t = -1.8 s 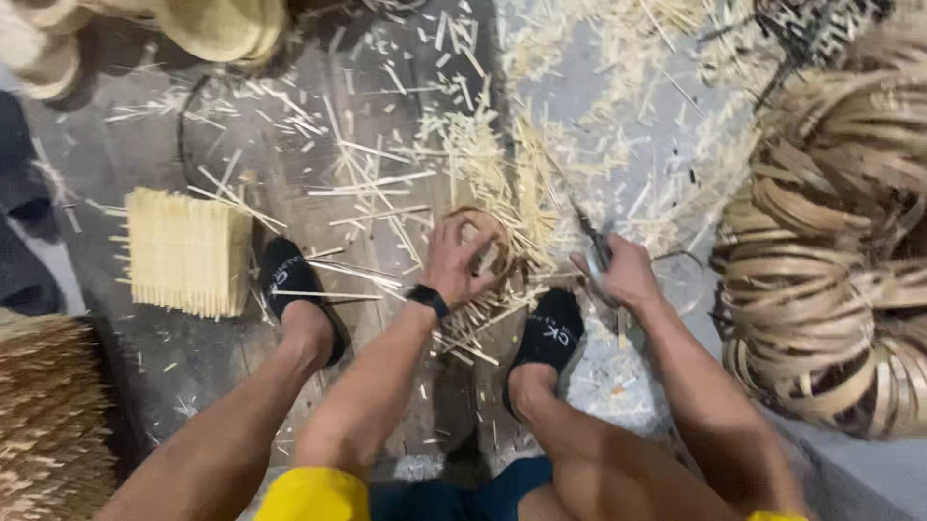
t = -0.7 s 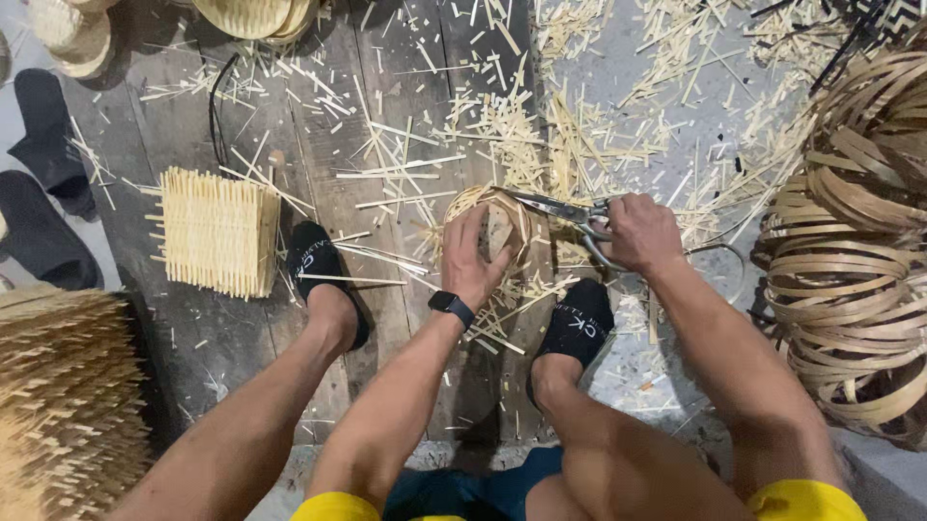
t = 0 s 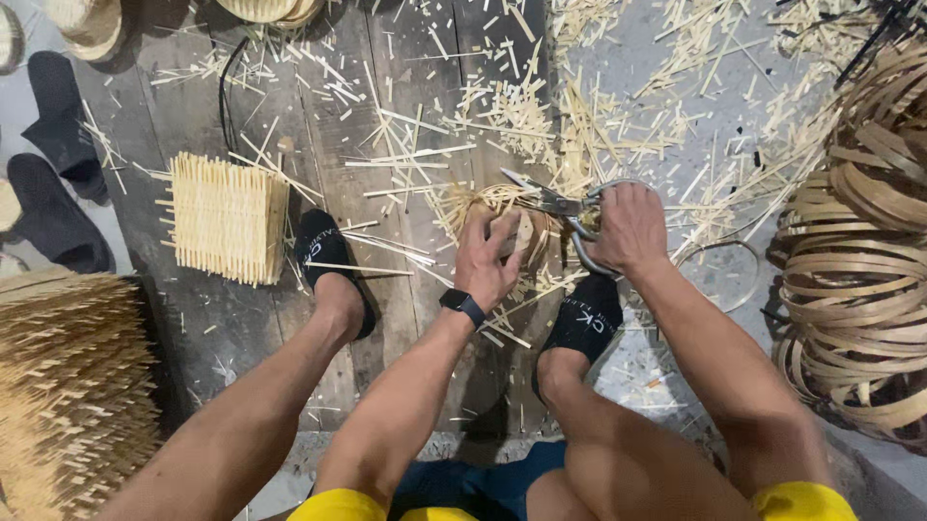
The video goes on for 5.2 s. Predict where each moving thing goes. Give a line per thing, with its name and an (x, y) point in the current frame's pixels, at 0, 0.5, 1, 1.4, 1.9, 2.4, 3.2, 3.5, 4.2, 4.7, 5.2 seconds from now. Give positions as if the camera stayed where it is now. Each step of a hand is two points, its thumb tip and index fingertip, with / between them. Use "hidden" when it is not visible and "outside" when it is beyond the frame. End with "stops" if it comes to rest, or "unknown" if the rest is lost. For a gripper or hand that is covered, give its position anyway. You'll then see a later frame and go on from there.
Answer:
large metal scissors: (568, 210) (574, 209) (580, 207) (587, 211) (587, 212) (588, 214) (583, 222) (578, 222) (572, 222) (664, 172) (669, 166)
round wooden mold with block handle: (507, 232) (493, 219) (500, 220) (504, 226) (506, 228) (514, 231) (512, 237) (512, 240) (510, 238) (515, 235) (523, 252)
round woven bamboo tray: (504, 232) (493, 220) (500, 221) (504, 228) (506, 229) (515, 233) (513, 238) (513, 243) (511, 241) (518, 236) (525, 244)
left hand: (517, 254)/(516, 211) (520, 242)/(508, 212) (520, 250)/(519, 217) (524, 259)/(523, 233) (520, 255)/(489, 207) (514, 255)/(503, 210) (521, 273)/(530, 232) (516, 276)/(533, 240) (516, 278)/(531, 253) (515, 247)/(494, 214) (510, 224)/(499, 211)
right hand: (588, 232)/(613, 205) (594, 234)/(623, 205) (598, 221)/(623, 206) (608, 227)/(633, 211) (610, 230)/(628, 209) (614, 228)/(634, 211) (607, 228)/(625, 218) (597, 238)/(623, 214) (591, 235)/(617, 215) (653, 211)/(691, 185) (556, 230)/(560, 221)

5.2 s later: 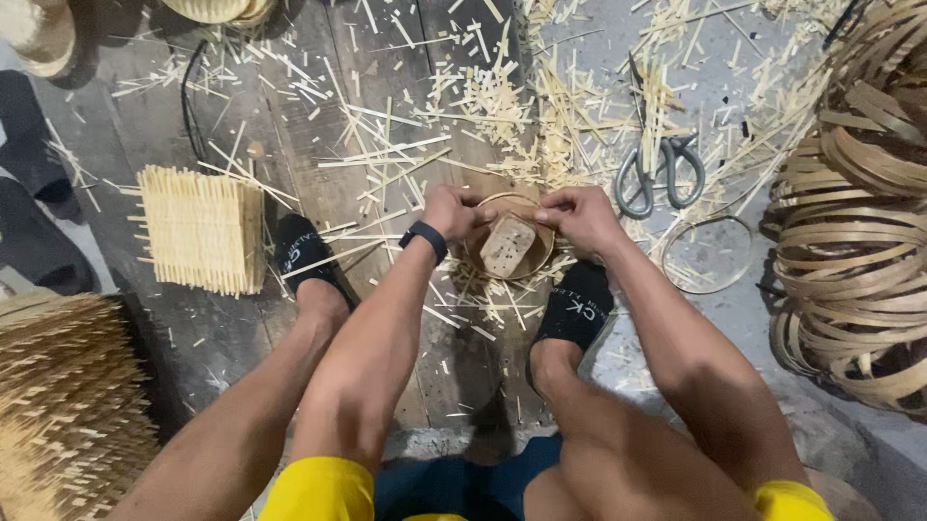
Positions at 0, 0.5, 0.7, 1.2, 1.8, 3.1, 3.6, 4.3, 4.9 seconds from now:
round wooden mold with block handle: (508, 242) (514, 228) (508, 238) (506, 240) (517, 236) (476, 213) (475, 218) (475, 218) hidden
round woven bamboo tray: (508, 234) (515, 234) (508, 239) (507, 240) (504, 208) (242, 22) stops
woven bamboo mat: (196, 229) (196, 229) (196, 229) (196, 229) (196, 229) (196, 229) (182, 222) (97, 202) (471, 226)
left hand: (493, 214)/(482, 201) (484, 210)/(481, 206) (476, 249)/(482, 247) (485, 258)/(486, 252) (479, 202)/(488, 200) (319, 193)/(290, 170) (165, 234)/(164, 229) (19, 225)/(2, 219) (446, 261)/(421, 242)
right hand: (539, 217)/(543, 208) (547, 221)/(549, 217) (542, 245)/(540, 249) (538, 243)/(547, 252) (508, 242)/(519, 221) (496, 222)/(493, 220) (516, 230)/(512, 245) (544, 228)/(534, 240) (514, 222)/(521, 220)

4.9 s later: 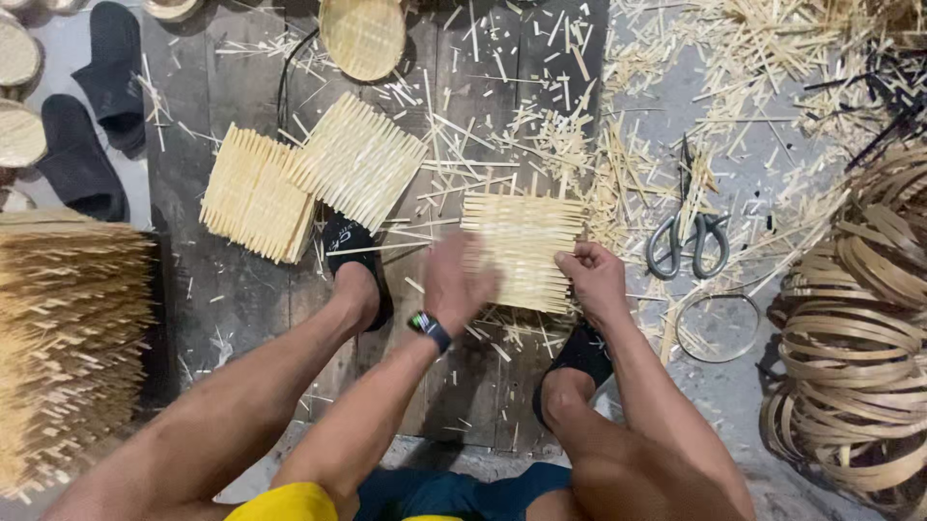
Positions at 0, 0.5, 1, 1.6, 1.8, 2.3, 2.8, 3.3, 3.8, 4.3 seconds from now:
thin bamboo ring: (717, 326) (717, 326) (728, 341) (661, 446) (601, 448) (510, 307) (498, 324) (494, 292) (513, 266) (513, 266)
left hand: (494, 275)/(475, 253) (473, 256)/(456, 238) (460, 233)/(434, 207) (586, 254)/(597, 340) (516, 262)/(538, 347) (420, 224)/(458, 234) (469, 227)/(452, 253) (427, 204)/(439, 245) (469, 242)/(471, 243) (473, 256)/(465, 249)
right hand: (559, 257)/(565, 257) (595, 265)/(597, 255) (730, 303)/(737, 295) (628, 375)/(627, 351) (557, 383)/(568, 374) (626, 266)/(572, 268) (578, 250)/(558, 294) (573, 272)/(550, 309) (563, 267)/(563, 261) (555, 265)/(563, 257)

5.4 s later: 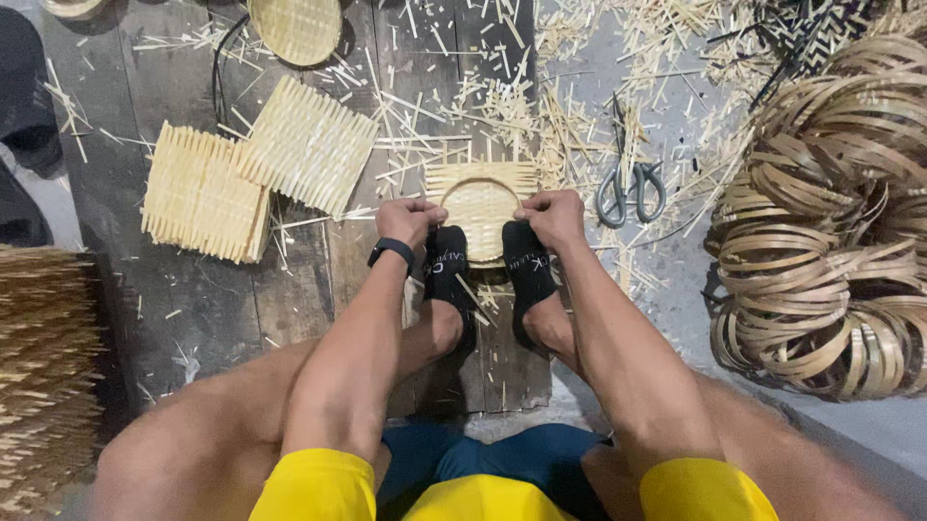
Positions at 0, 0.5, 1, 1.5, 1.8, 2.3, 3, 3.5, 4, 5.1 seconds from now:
large metal scissors: (627, 171) (627, 171) (627, 171) (627, 171) (627, 171) (633, 166) (582, 207) (573, 197) (570, 193) (567, 192)
woven bamboo mat: (481, 211) (488, 203) (492, 202) (485, 200) (512, 216) (512, 216) (525, 189) (519, 186) (523, 195) (510, 187)
left hand: (441, 214)/(434, 212) (484, 176)/(482, 168) (485, 161)/(477, 170) (484, 153)/(478, 154) (499, 211)/(495, 187) (501, 245)/(482, 210) (532, 221)/(512, 155) (535, 204)/(514, 163) (526, 216)/(530, 166) (513, 222)/(510, 175)
right hand: (520, 213)/(526, 205) (476, 250)/(476, 270) (515, 196)/(519, 204) (529, 169)/(538, 182) (756, 152)/(776, 152) (631, 193)/(669, 173) (595, 219)/(622, 196) (590, 209)/(616, 194) (590, 206)/(616, 190) (587, 199)/(606, 187)

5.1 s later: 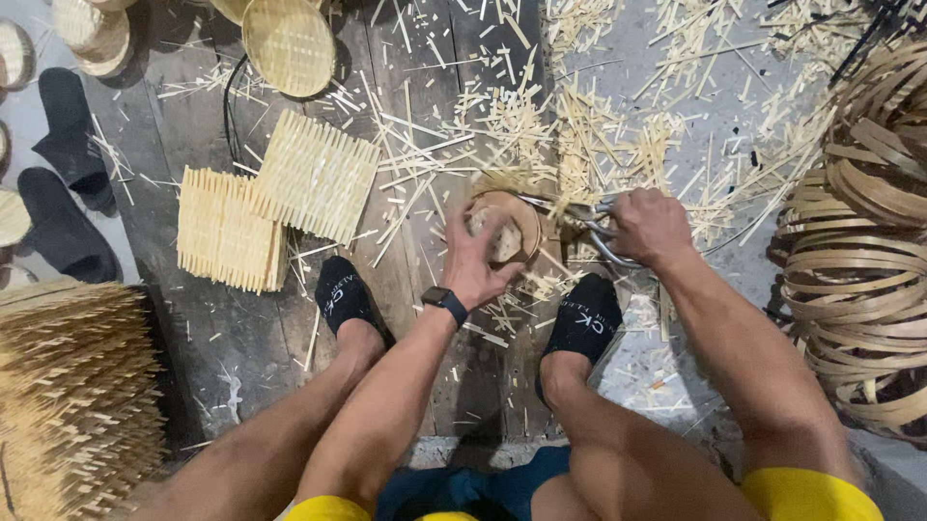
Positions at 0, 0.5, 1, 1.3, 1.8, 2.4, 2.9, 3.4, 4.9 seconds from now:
large metal scissors: (582, 217) (579, 212) (594, 212) (575, 218) (574, 221) (618, 187) (649, 182) stops
round wooden mold with block handle: (501, 232) (497, 230) (501, 228) (502, 231) (499, 228) (500, 229) (524, 250) (510, 241) (559, 245)
woven bamboo mat: (501, 232) (497, 231) (501, 230) (502, 233) (499, 229) (502, 231) (523, 244) (509, 244) outside
left hand: (511, 265)/(503, 216) (511, 259)/(499, 200) (500, 252)/(497, 203) (520, 255)/(515, 207) (518, 256)/(529, 224) (502, 232)/(492, 196) (509, 209)/(511, 201) (477, 252)/(481, 248) (232, 24)/(294, 8)
right hand: (600, 230)/(624, 215) (603, 230)/(621, 213) (604, 221)/(634, 210) (589, 232)/(620, 218) (601, 233)/(621, 221) (623, 215)/(654, 207) (552, 228)/(555, 225) (548, 255)/(548, 261) (581, 241)/(562, 239)

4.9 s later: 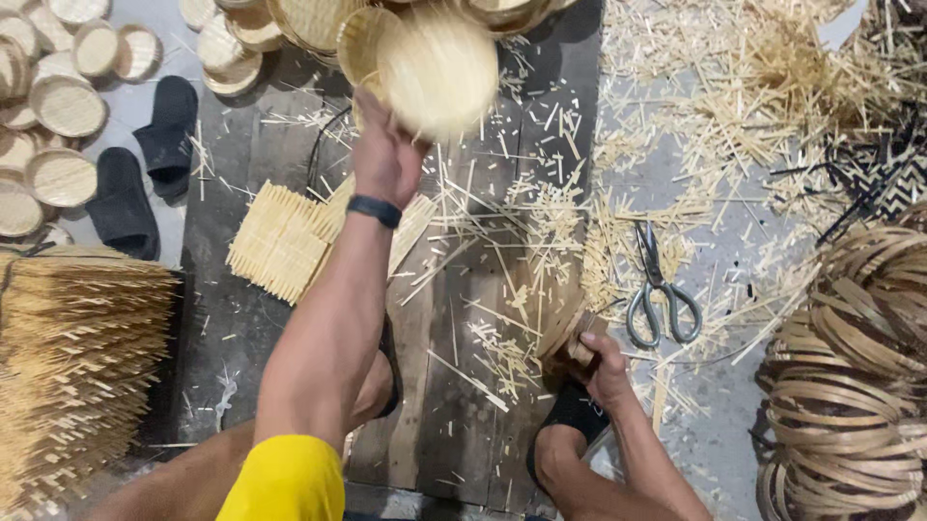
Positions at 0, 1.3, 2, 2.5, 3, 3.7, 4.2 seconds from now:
large metal scissors: (656, 287) (656, 287) (656, 287) (656, 287) (656, 287) (787, 474) outside
round wooden mold with block handle: (571, 336) (508, 333) hidden hidden hidden hidden hidden
woven bamboo mat: (436, 72) (386, 125) stops
woven bamboo mat: (388, 224) (476, 266) (501, 318) stops
left hand: (365, 106)/(409, 104) (439, 279)/(443, 273) (467, 322)/(462, 316) (437, 314)/(427, 300) (425, 308)/(419, 294) (414, 307)/(409, 296) (412, 311)/(408, 304)
right hand: (590, 337)/(573, 331) (574, 308)/(557, 305) (535, 329)/(549, 319) (867, 495)/(882, 512) (664, 366)/(687, 355) (759, 479)/(755, 473) outside

